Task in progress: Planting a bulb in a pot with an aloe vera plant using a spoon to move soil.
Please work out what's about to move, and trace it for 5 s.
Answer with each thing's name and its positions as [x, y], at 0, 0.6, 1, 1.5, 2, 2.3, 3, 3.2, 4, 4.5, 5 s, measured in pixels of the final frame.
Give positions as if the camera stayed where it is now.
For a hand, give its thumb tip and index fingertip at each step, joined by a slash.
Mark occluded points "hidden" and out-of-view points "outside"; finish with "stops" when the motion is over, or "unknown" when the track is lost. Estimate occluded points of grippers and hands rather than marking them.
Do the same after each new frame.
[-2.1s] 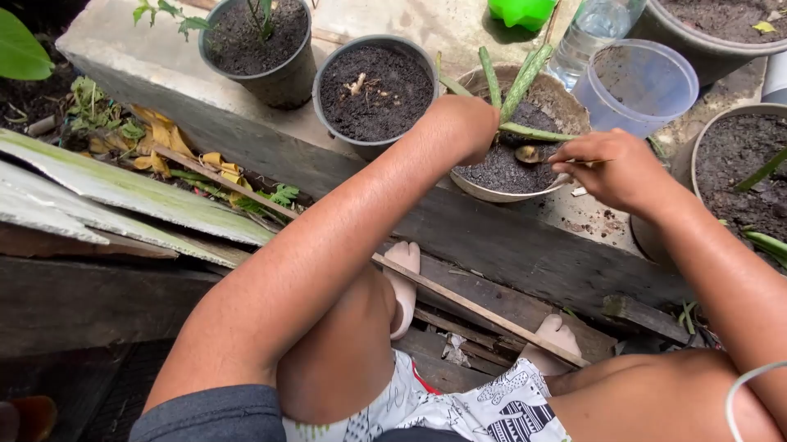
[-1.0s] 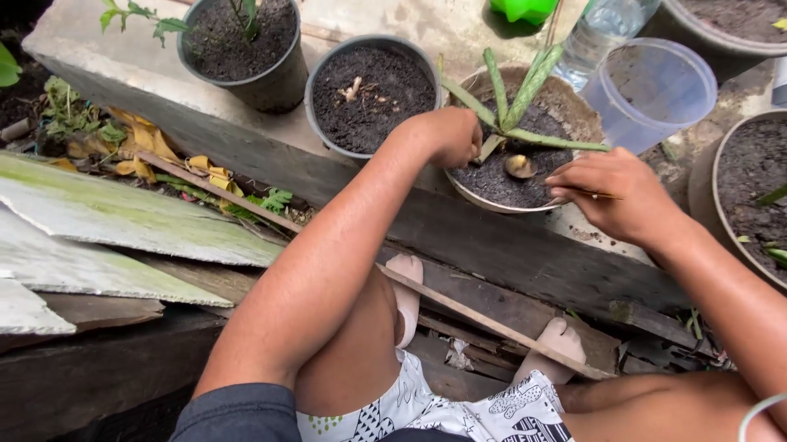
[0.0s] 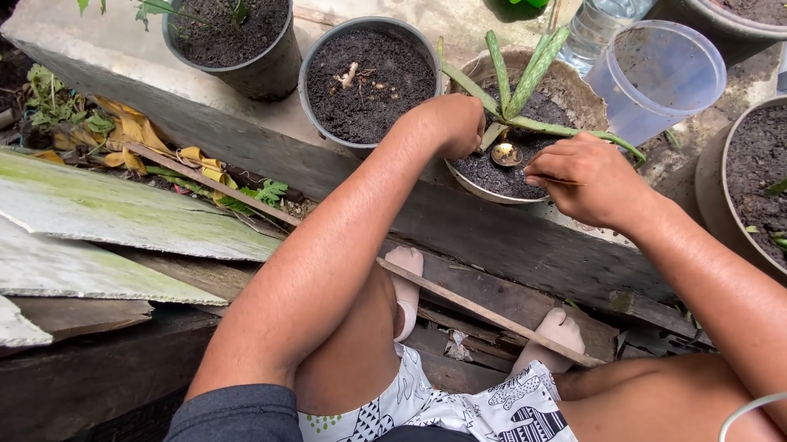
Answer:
small gold metal spoon: [510, 157] [525, 153] [542, 155] [542, 141] [527, 141] [537, 139] [533, 141] [529, 143] [548, 151] [545, 173] [517, 164]
left hand: [468, 141]/[477, 147] [470, 142]/[477, 151] [472, 144]/[477, 151] [470, 140]/[479, 153] [470, 142]/[478, 153] [470, 142]/[481, 153] [472, 148]/[480, 161] [471, 146]/[478, 157] [483, 158]/[483, 163] [468, 151]/[479, 162] [456, 140]/[473, 145]
right hand: [526, 180]/[529, 178] [540, 183]/[541, 179] [557, 175]/[560, 169] [564, 172]/[559, 160] [546, 176]/[541, 167] [554, 158]/[550, 146] [549, 165]/[547, 158] [546, 173]/[548, 176] [562, 184]/[564, 182] [561, 199]/[567, 197] [571, 147]/[561, 152]

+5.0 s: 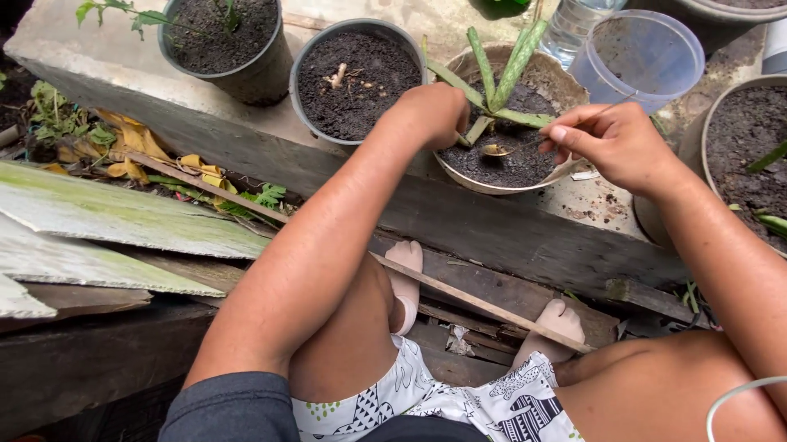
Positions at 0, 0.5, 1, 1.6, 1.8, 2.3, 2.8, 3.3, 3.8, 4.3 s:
small gold metal spoon: [502, 151] [510, 158] [507, 155] [500, 156] [500, 155] [498, 149] [473, 150] [487, 154] [508, 152] [476, 147]
left hand: [443, 132]/[460, 136] [455, 107]/[463, 113] [458, 120]/[464, 98] [450, 106]/[448, 94] [443, 105]/[451, 97] [435, 133]/[453, 118] [447, 111]/[459, 112] [432, 122]/[443, 118] stops
right hand: [552, 133]/[543, 138] [586, 162]/[570, 160] [564, 167]/[566, 150] [547, 159]/[541, 150] [543, 163]/[537, 153] [555, 159]/[523, 145] [517, 155]/[495, 152] [547, 159]/[509, 157] [556, 154]/[527, 154] [539, 154]/[494, 151]

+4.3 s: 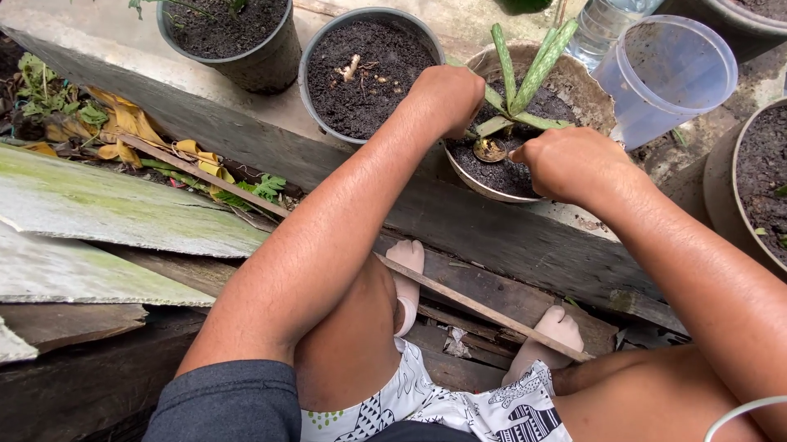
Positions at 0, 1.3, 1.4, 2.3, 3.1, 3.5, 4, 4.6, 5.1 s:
small gold metal spoon: [494, 152] [528, 167] [520, 160] [533, 177] [482, 155] [522, 174] [494, 147] [479, 162] [539, 179]
right hand: [562, 165]/[512, 158] [583, 167]/[544, 171] [570, 165]/[538, 165] [592, 176]/[553, 180] [550, 162]/[496, 160] [590, 179]/[545, 179] [556, 150]/[507, 149] [530, 172]/[506, 171] [623, 187]/[564, 183]

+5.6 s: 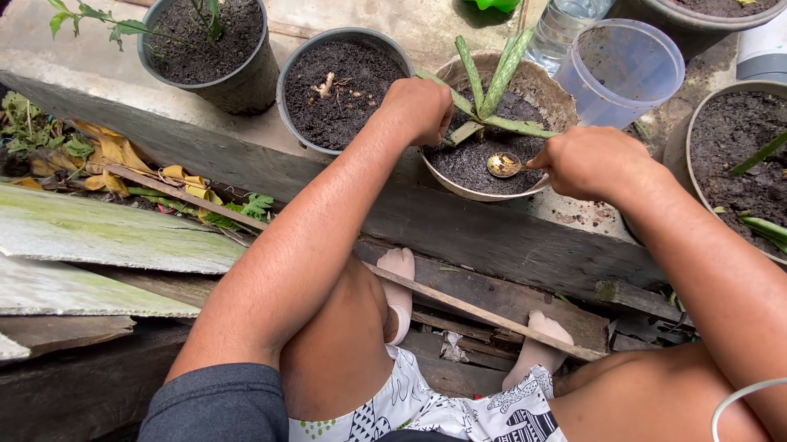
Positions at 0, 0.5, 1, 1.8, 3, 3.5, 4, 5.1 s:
small gold metal spoon: [509, 166] [500, 163] [484, 158] [474, 154] [497, 180] [462, 162] [508, 180] [518, 164]
left hand: [429, 131]/[439, 137] [428, 131]/[438, 137] [425, 128]/[436, 138] [423, 126]/[435, 137] [426, 127]/[438, 138] [424, 127]/[437, 138] [425, 128]/[438, 138] [531, 156]/[521, 159]
right hand: [570, 168]/[527, 170] [545, 165]/[518, 168] [528, 156]/[499, 161] [533, 161]/[486, 158] [553, 181]/[516, 179] [523, 161]/[478, 164] [563, 179]/[529, 186] [624, 171]/[615, 179]

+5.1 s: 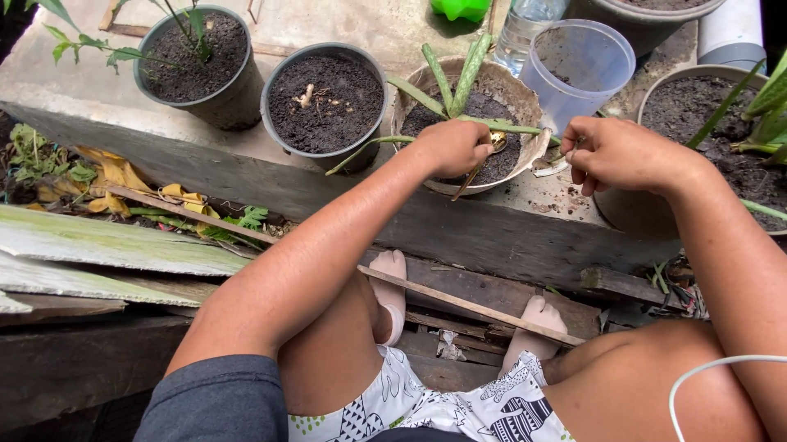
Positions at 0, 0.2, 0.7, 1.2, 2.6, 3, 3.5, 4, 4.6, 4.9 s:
small gold metal spoon: [484, 157] [492, 149] [486, 147] [485, 146] [492, 161] [501, 162] [490, 169] [493, 148] [487, 166] [472, 147]
left hand: [494, 148]/[487, 153] [491, 167]/[474, 167] [460, 147]/[468, 147] [458, 149]/[467, 147] [460, 148]/[461, 157] [470, 158]/[476, 163] [447, 146]/[482, 166] [443, 128]/[482, 146] [455, 149]/[479, 161] [451, 134]/[448, 131]
right hand: [574, 154]/[568, 163] [572, 160]/[569, 166] [529, 166]/[521, 156] [527, 178]/[518, 168] [572, 145]/[570, 136] [570, 154]/[567, 141] stops

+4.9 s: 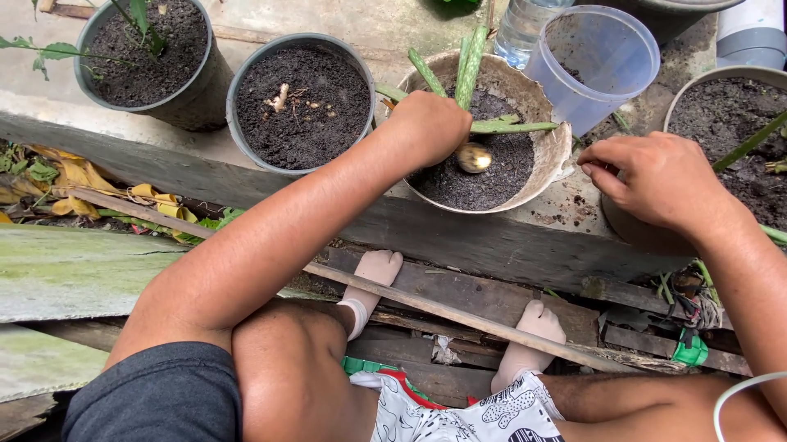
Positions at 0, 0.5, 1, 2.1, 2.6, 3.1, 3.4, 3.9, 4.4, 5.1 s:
small gold metal spoon: [471, 156] [469, 160] [494, 170] [467, 157] [472, 171] [464, 174] [480, 167] [482, 154] [478, 146] [505, 169]
left hand: [448, 141]/[445, 136] [444, 140]/[450, 148] [462, 160]/[467, 167] [437, 137]/[438, 130] [458, 167]/[446, 148] [453, 160]/[452, 157] [444, 140]/[468, 152] [447, 136]/[452, 138] [450, 130]/[444, 132] [463, 152]/[475, 160]

